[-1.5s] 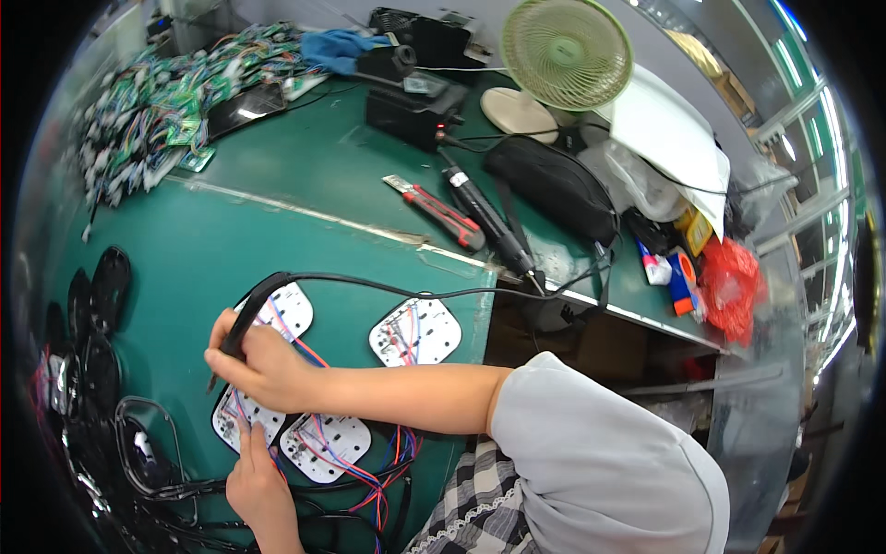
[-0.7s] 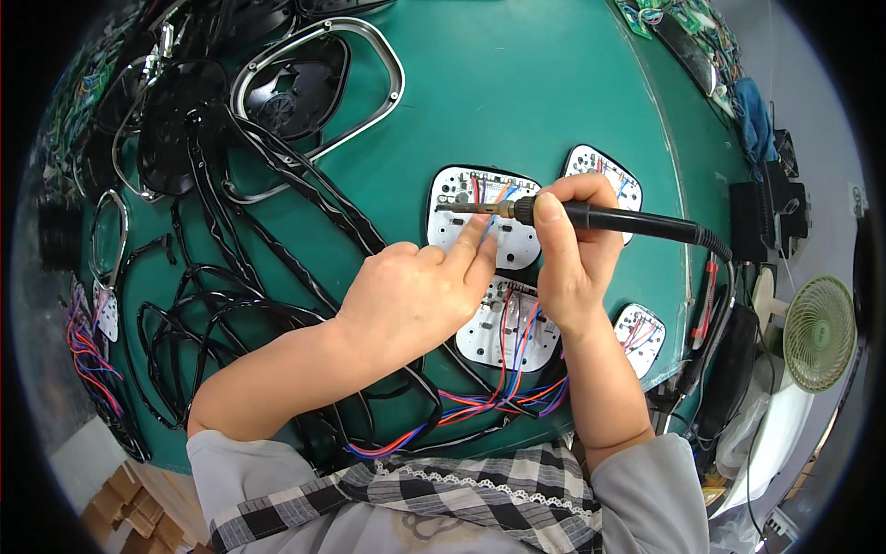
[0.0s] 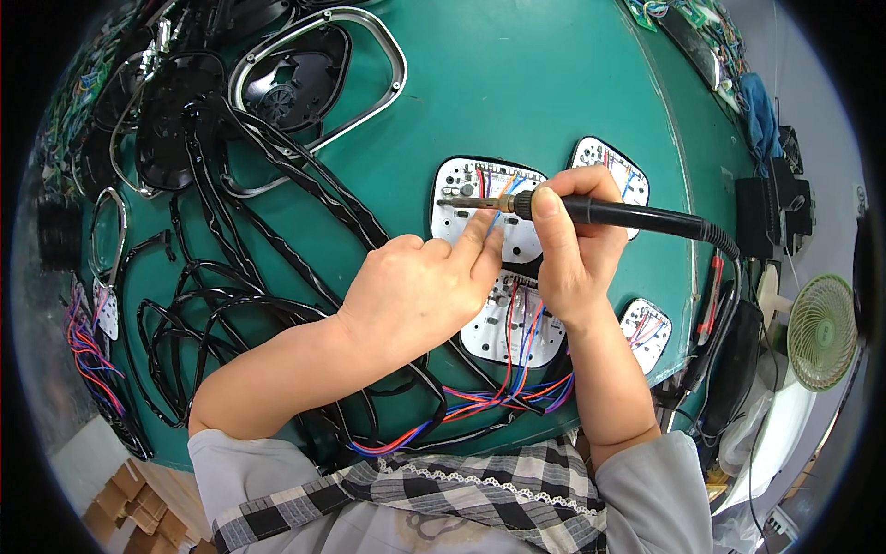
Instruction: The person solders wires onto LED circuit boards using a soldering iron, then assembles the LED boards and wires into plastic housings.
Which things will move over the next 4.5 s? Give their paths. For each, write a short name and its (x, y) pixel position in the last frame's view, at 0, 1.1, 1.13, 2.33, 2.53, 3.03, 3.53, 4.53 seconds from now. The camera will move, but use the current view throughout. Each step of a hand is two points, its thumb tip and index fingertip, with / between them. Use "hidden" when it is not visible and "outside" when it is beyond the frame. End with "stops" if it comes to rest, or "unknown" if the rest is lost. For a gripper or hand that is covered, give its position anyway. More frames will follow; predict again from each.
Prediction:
black soldering iron: (581, 209) (764, 232) (764, 230) (730, 217) (728, 215) (728, 215) (732, 225) (723, 227)
left hand: (453, 271)/(477, 235) (622, 198)/(656, 184) (630, 197)/(664, 185) (640, 181)/(656, 175) (639, 180)/(653, 177) (633, 179)/(654, 173) (630, 181)/(648, 176) (624, 186)/(637, 183)
right hand: (534, 195)/(543, 195) (772, 220)/(766, 220) (771, 220)/(765, 220) (721, 200)/(719, 202) (719, 198)/(716, 200) (718, 197)/(716, 199) (728, 211)/(724, 213) (711, 214)/(711, 215)

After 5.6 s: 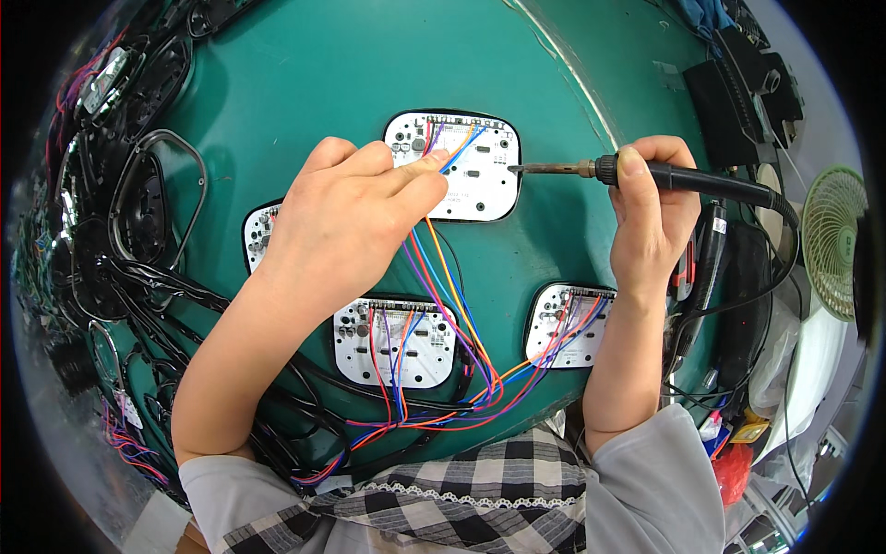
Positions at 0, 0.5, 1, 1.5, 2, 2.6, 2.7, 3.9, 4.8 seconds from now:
black soldering iron: (648, 175) (649, 175) (649, 179) (584, 202) (581, 209) (646, 171) (649, 169) (627, 161) (646, 166)
white LED board: (454, 165) (453, 164) (453, 165) (452, 167) (451, 167) (451, 167) (451, 166) (473, 208) (467, 208)
left hand: (407, 203)/(417, 194) (401, 204)/(420, 190) (401, 207)/(411, 195) (385, 210)/(401, 199) (388, 211)/(400, 198) (386, 208)/(405, 193) (388, 207)/(405, 192) (410, 260)/(425, 244) (408, 265)/(428, 246)
right hand: (624, 150)/(625, 156) (627, 150)/(627, 158) (632, 154)/(632, 156) (551, 188)/(558, 182) (549, 195)/(557, 189) (630, 145)/(632, 151) (632, 144)/(634, 150) (602, 136)/(604, 142) (635, 146)/(627, 149)

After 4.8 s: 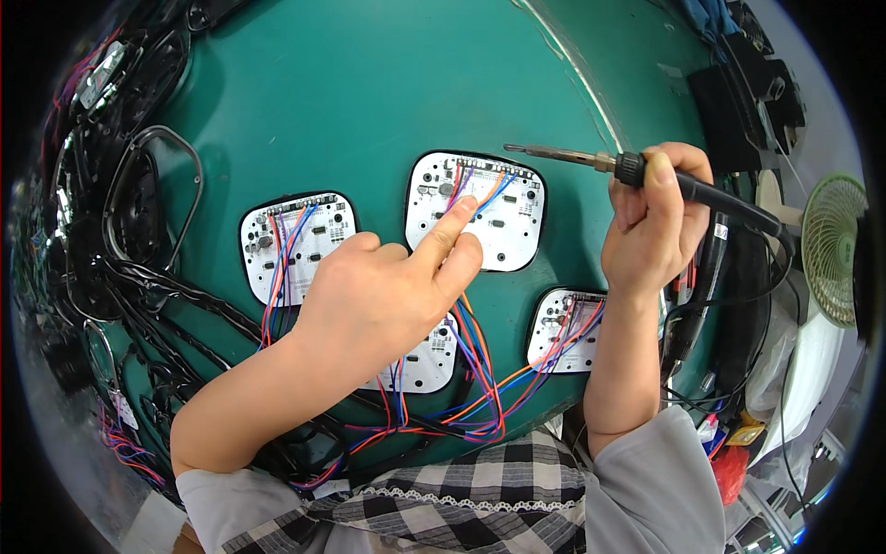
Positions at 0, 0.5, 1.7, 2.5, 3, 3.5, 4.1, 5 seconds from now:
black soldering iron: (664, 179) (587, 177) (630, 163) (832, 189) (806, 130) (782, 116) (780, 152) (780, 152)
white LED board: (475, 211) (480, 209) (479, 198) (450, 118) stops
left hand: (416, 268)/(438, 249) (421, 273)/(439, 255) (414, 262)/(434, 241) (556, 442)/(606, 419) (818, 127)/(785, 89) unknown
right hand: (655, 159)/(646, 160) (533, 163)/(536, 163) (590, 139)/(589, 139) unknown

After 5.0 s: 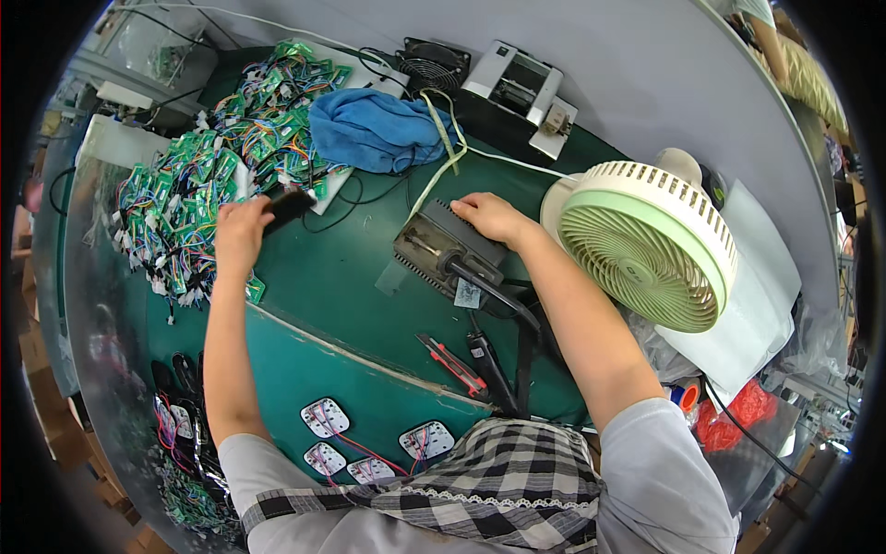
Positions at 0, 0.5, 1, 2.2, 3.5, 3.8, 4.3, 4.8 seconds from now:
black cable harness with LED boards: (363, 510) (363, 510) (363, 510) (363, 510) (344, 534) (340, 537) outside (315, 553)
black smartphone: (281, 211) (432, 115) (515, 82) hidden hidden hidden hidden hidden
left hand: (268, 215)/(265, 200) (449, 92)/(455, 80) (543, 60)/(544, 55) outside outside outside outside outside
right hand: (452, 205)/(457, 211) (481, 196)/(482, 193) (499, 200)/(491, 204) (447, 522)/(459, 509) outside outside outside outside

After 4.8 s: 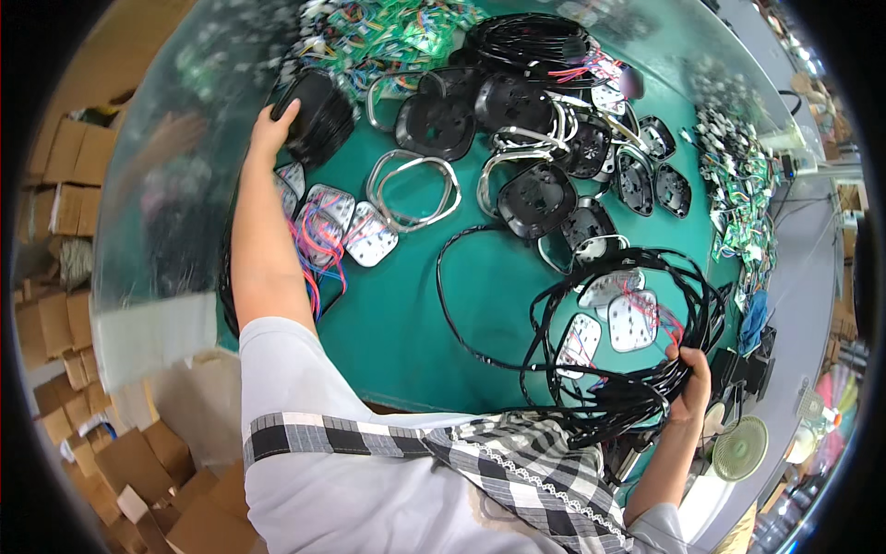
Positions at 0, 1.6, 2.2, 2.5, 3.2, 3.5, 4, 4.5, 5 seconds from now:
black cable harness with LED boards: (623, 339) (598, 192) (223, 147) (288, 129) (322, 131) stops
stack of glossy black covers: (316, 118) hidden (533, 175) (533, 175) (545, 177) (626, 249) (659, 292) stops
chrome ring frame: hidden hidden (569, 124) (569, 124) (569, 124) (569, 124) (584, 164) (595, 201) (610, 227)
chrome ring frame: hidden hidden hidden hidden hidden hidden hidden (572, 202) (599, 183)
chrome ring frame: hidden hidden hidden hidden hidden hidden hidden (685, 136) (639, 119)
black plastic housing shell: (512, 105) (512, 105) (512, 105) (512, 105) (512, 105) (512, 105) (569, 136) (563, 209) (596, 189)
left hand: (297, 103)/(274, 106) (469, 505)/(554, 398) (154, 193)/(157, 190) (197, 166)/(180, 160) (561, 173)/(543, 160) (647, 249)/(628, 224) (653, 144)/(631, 109) (631, 258)/(638, 235) (612, 111)/(641, 78)

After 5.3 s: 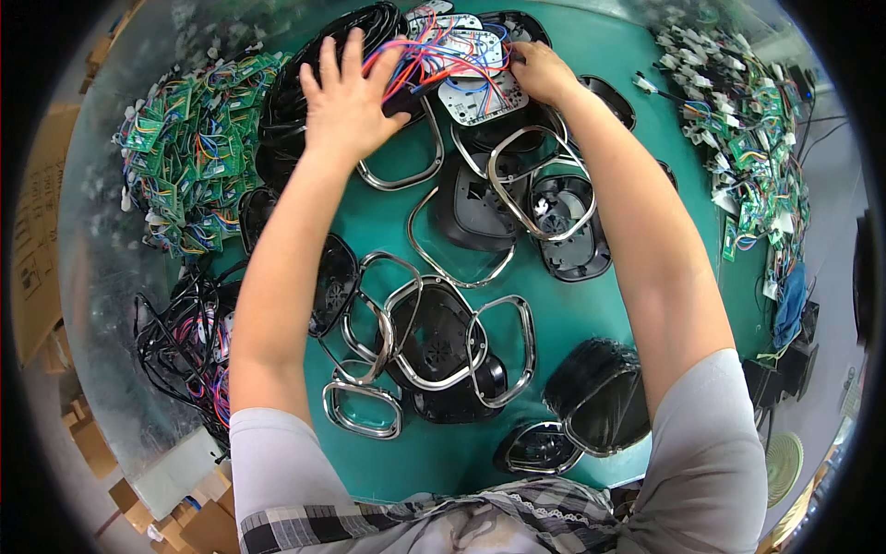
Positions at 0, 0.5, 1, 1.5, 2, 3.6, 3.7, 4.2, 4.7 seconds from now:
coiled black cable bundle with LED boards: (353, 76) (342, 50) (297, 63) (351, 68) (339, 106) stops
chrome ring frame: (401, 145) (401, 145) (401, 145) (436, 235) (510, 301) (586, 471) (586, 474) (512, 483) (540, 501)
chrome ring frame: (501, 138) (524, 210) (563, 261) stops
black plastic housing shell: hidden (372, 111) (371, 96) (430, 185) (486, 248) stops
black plastic housing shell: (259, 222) (259, 222) (259, 222) (259, 222) (264, 253) (304, 309) (337, 330) (385, 413) (385, 413)
black plastic housing shell: (516, 35) (544, 107) (564, 138) (580, 166) (580, 166) (580, 166) (580, 166) hidden hidden
left hand: (390, 108)/(400, 38) (348, 38)/(347, 11) (269, 28)/(265, 5) (302, 44)/(292, 21) (299, 246)/(273, 219) (292, 287)/(298, 288) (371, 348)/(352, 340) (482, 516)/(493, 514) (509, 542)/(520, 538)
right hand: (520, 58)/(514, 38) (550, 177)/(542, 110) (412, 83)/(403, 67) (431, 214)/(416, 187) (538, 303)/(530, 290) (633, 508)/(627, 484) (631, 510)/(625, 486) (619, 515)/(625, 497) (671, 459)/(675, 454)

